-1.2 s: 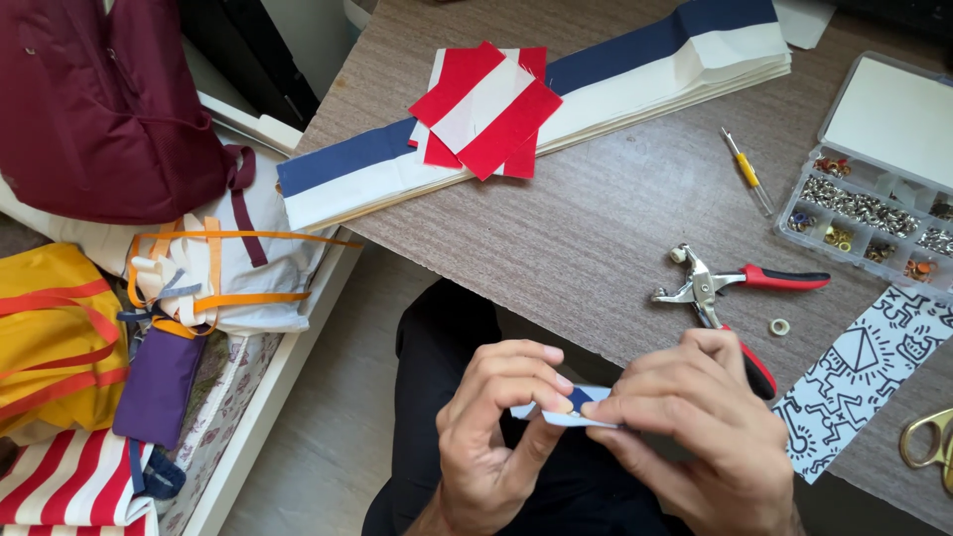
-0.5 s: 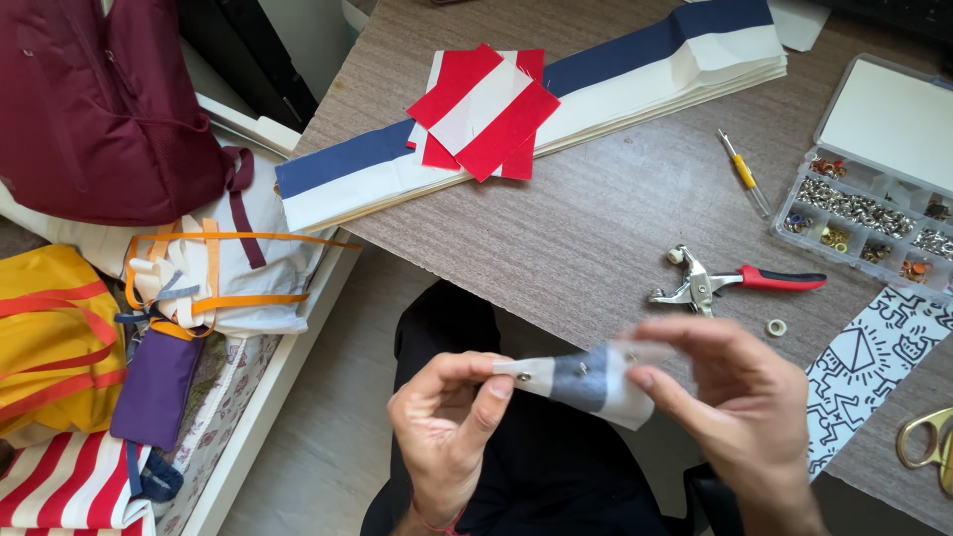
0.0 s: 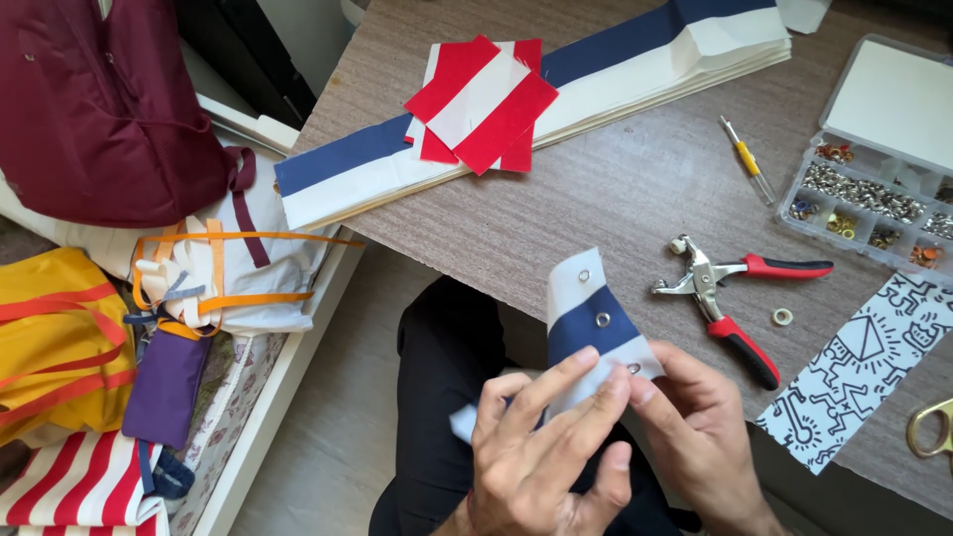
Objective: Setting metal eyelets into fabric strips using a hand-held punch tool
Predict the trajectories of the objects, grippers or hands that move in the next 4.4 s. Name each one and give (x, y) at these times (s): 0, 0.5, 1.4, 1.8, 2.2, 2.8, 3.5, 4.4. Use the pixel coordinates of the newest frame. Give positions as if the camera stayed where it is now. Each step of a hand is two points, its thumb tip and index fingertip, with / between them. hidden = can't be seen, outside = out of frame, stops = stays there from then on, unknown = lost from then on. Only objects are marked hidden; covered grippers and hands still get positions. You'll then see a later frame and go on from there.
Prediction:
short white and navy fabric strip with eyelets: (588, 339) (584, 355) (624, 309) (575, 282) (572, 243) (577, 250) stops
red-handled eyelet punch pliers: (718, 289) (718, 289) (718, 289) (718, 289) (718, 289) (718, 289) (713, 297) (799, 456)
small white ring die: (782, 317) (782, 317) (782, 317) (782, 317) (775, 317) (765, 318) hidden (804, 367)
left hand: (620, 442)/(622, 386) (539, 349)/(508, 283) (523, 405)/(536, 396) (528, 332)/(518, 328) (528, 200)/(508, 177) (675, 300)/(655, 277) (682, 393)/(667, 398) (682, 477)/(669, 387)
right hand: (629, 390)/(617, 360) (678, 386)/(655, 304) (741, 394)/(755, 365) (646, 338)/(653, 303) (738, 297)/(765, 243) (758, 329)/(768, 307) (749, 304)/(761, 287) (794, 373)/(813, 369)

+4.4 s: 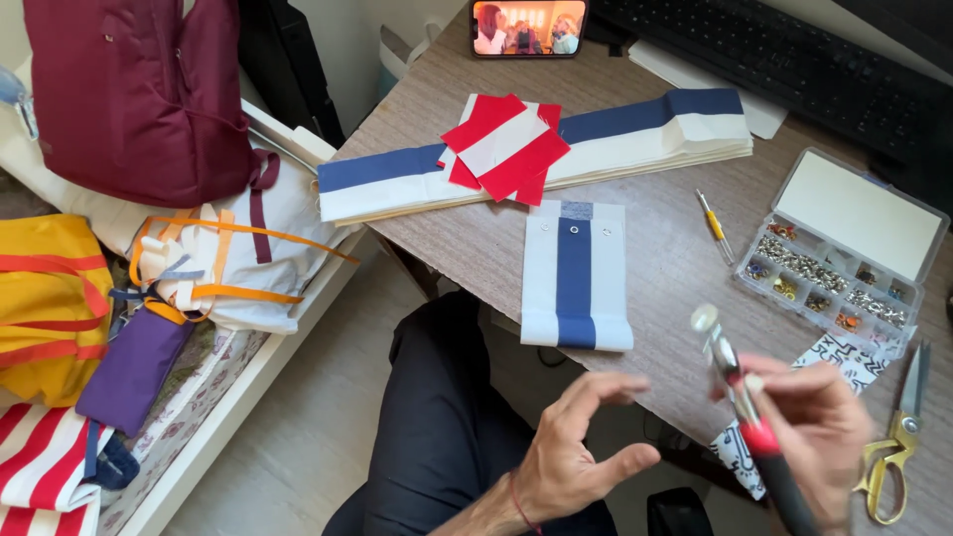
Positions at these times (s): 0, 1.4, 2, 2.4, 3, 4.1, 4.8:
red-handled eyelet punch pliers: (744, 405) (407, 412) (484, 418) (499, 434) (530, 450) (752, 333) (781, 302)
small white ring die: (753, 383) (526, 406) (554, 426) (572, 459) (562, 426) hidden (725, 273)
left hand: (650, 456)/(644, 390) (460, 434)/(442, 392) (514, 446)/(523, 420) (545, 470)/(540, 452) (549, 480)/(548, 423) (733, 375)/(727, 294) (712, 328)/(720, 321)
right hand: (745, 395)/(760, 393) (537, 411)/(542, 405) (552, 434)/(562, 399) (566, 465)/(563, 438) (577, 468)/(559, 417) (723, 380)/(738, 358) (801, 333)/(803, 314)

